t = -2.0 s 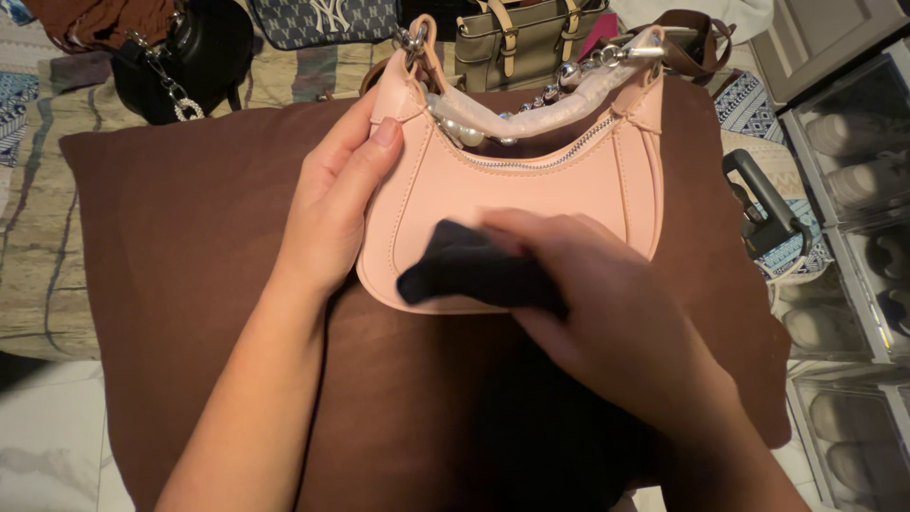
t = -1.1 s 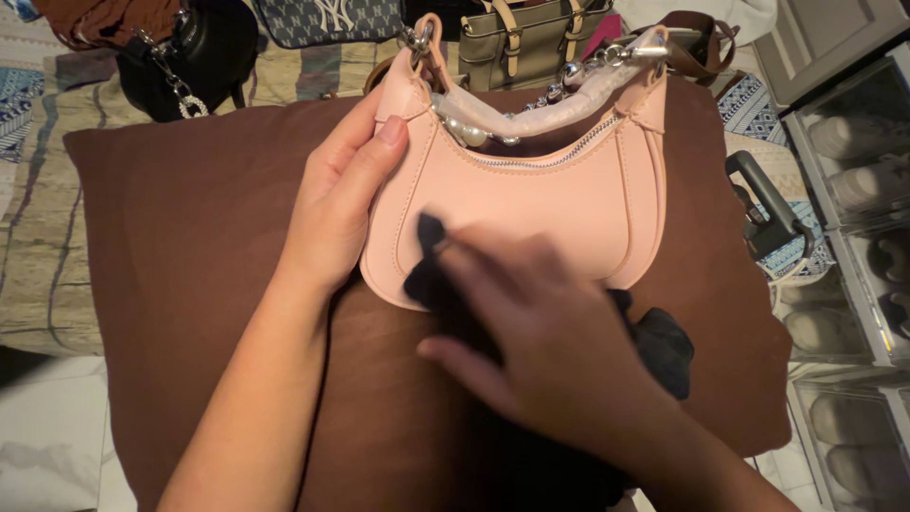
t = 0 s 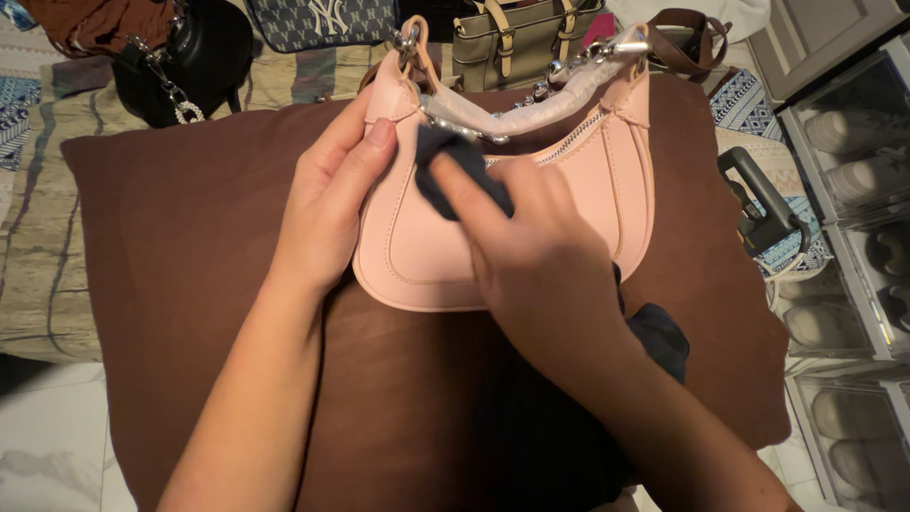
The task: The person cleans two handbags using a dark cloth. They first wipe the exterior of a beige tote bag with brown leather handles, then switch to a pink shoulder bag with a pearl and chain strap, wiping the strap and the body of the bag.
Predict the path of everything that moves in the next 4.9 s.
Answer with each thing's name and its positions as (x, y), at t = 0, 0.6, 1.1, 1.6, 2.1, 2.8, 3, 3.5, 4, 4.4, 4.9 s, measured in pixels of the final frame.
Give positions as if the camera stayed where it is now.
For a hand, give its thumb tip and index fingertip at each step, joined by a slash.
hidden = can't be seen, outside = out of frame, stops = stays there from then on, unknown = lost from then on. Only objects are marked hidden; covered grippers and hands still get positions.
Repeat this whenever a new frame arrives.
dark cloth: (458, 171) (474, 172) (478, 179) (412, 309) (395, 267) (407, 282) (442, 300) (427, 283) (459, 209) (464, 205) (425, 267)
right hand: (476, 230)/(436, 167) (493, 224)/(458, 175) (493, 232)/(458, 182) (455, 335)/(401, 319) (441, 297)/(384, 275) (438, 317)/(397, 293) (461, 321)/(444, 314) (461, 314)/(429, 294) (491, 257)/(449, 214) (492, 247)/(454, 205) (467, 295)/(424, 271)

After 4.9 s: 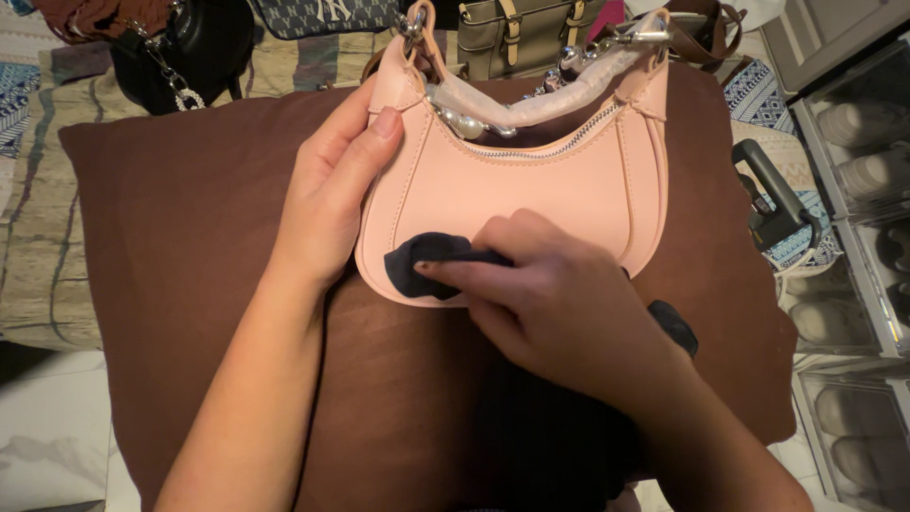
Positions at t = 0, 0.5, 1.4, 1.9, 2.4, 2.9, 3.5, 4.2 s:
dark cloth: (431, 262) (429, 260) (506, 164) (435, 269) (444, 265) (480, 198) (500, 186) (502, 192)
right hand: (472, 291)/(429, 265) (473, 291)/(432, 261) (515, 211)/(496, 157) (470, 302)/(436, 275) (481, 301)/(445, 264) (500, 249)/(475, 202) (519, 236)/(490, 192) (515, 239)/(490, 198)

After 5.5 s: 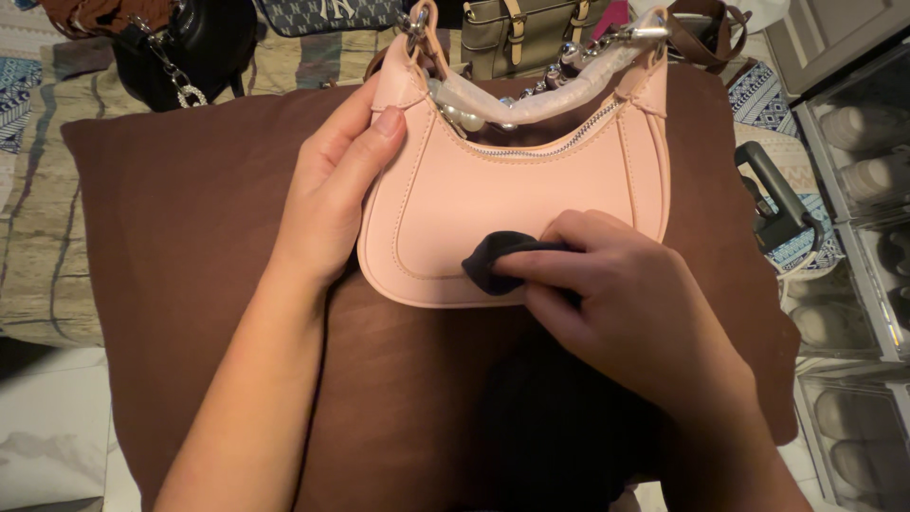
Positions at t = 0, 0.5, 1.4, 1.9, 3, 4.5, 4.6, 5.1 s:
dark cloth: (502, 259) (457, 270) (501, 266) (489, 216) (539, 171) (466, 161) (466, 155) (447, 271)
left hand: (394, 119)/(414, 57) (409, 134)/(416, 61) (402, 126)/(414, 61) (398, 124)/(406, 52) (400, 127)/(411, 56) stops
right hand: (528, 284)/(506, 263) (482, 308)/(459, 281) (527, 300)/(505, 272) (508, 265)/(487, 218) (545, 216)/(526, 170) (481, 210)/(456, 153) (478, 208)/(456, 150) (481, 311)/(448, 283)

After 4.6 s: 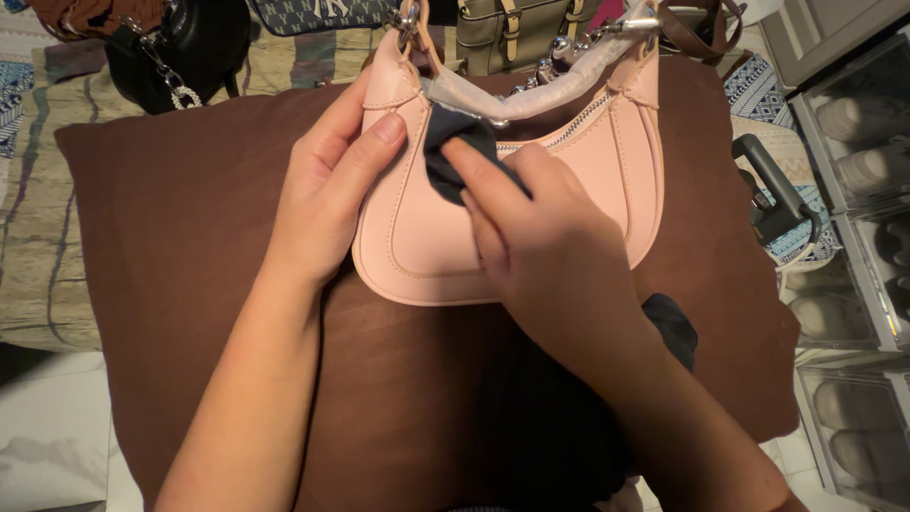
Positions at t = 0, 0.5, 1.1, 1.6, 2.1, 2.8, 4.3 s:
dark cloth: (461, 151) (444, 267) (430, 268) (454, 266) (523, 195) (513, 190) (513, 179)
right hand: (473, 204)/(450, 146) (478, 307)/(446, 279) (467, 307)/(434, 280) (486, 305)/(458, 277) (538, 236)/(517, 196) (529, 234)/(510, 193) (524, 231)/(508, 181)

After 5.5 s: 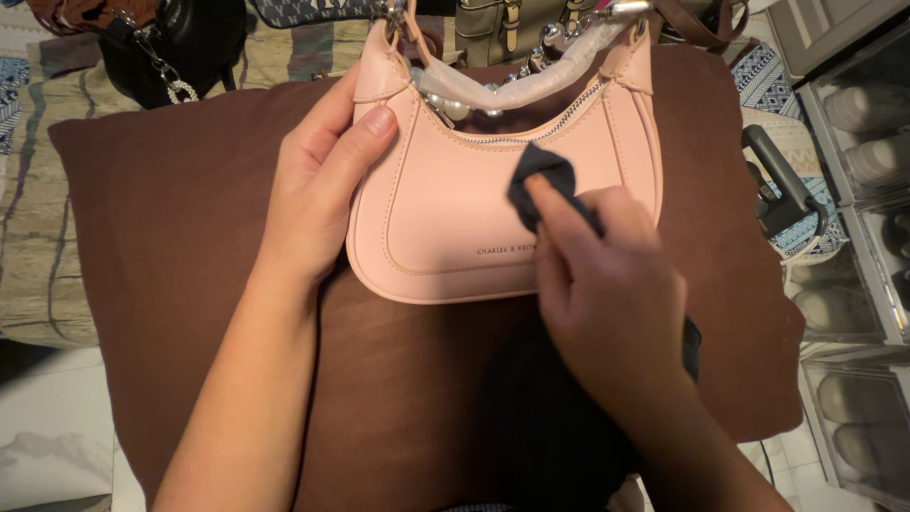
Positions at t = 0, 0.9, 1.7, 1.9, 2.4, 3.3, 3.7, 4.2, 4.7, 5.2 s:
dark cloth: (543, 182) (508, 247) (457, 281) (506, 277) (552, 270) (455, 272) (551, 263) (550, 262) (453, 269) (528, 264)
right hand: (545, 237)/(536, 184) (532, 284)/(505, 258) (485, 310)/(452, 298) (529, 305)/(507, 290) (569, 297)/(553, 281) (466, 299)/(450, 284) (567, 294)/(558, 271) (563, 290)/(555, 265) (463, 295)/(449, 277) (539, 296)/(532, 271)

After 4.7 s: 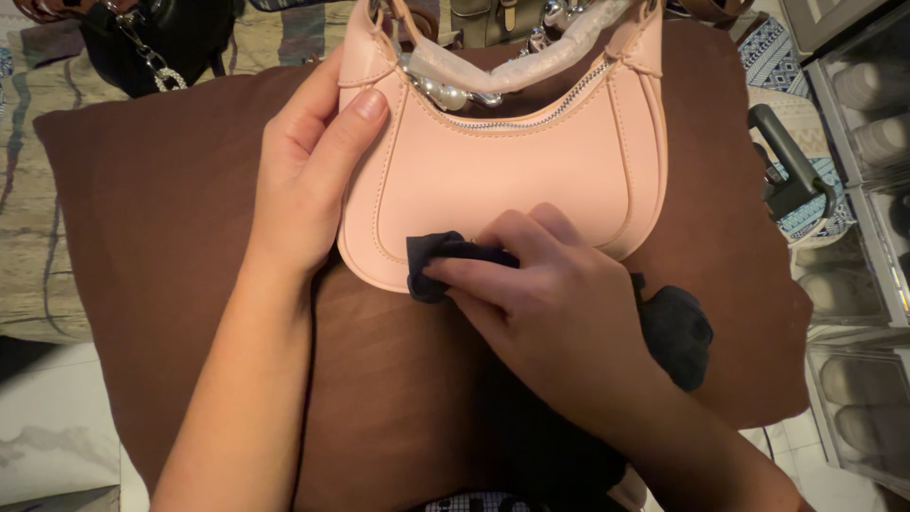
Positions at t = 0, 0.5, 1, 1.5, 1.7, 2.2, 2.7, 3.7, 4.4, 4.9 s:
dark cloth: (444, 260) (523, 253) (605, 231) (668, 155) (668, 154) (656, 197) (604, 237) (481, 251) (628, 162) (640, 123)
right hand: (455, 287)/(440, 268) (534, 285)/(527, 260) (632, 263)/(619, 228) (669, 179)/(684, 152) (672, 181)/(688, 151) (651, 226)/(665, 196) (607, 267)/(613, 237) (486, 287)/(480, 257) (615, 203)/(640, 148) (634, 167)/(650, 110)

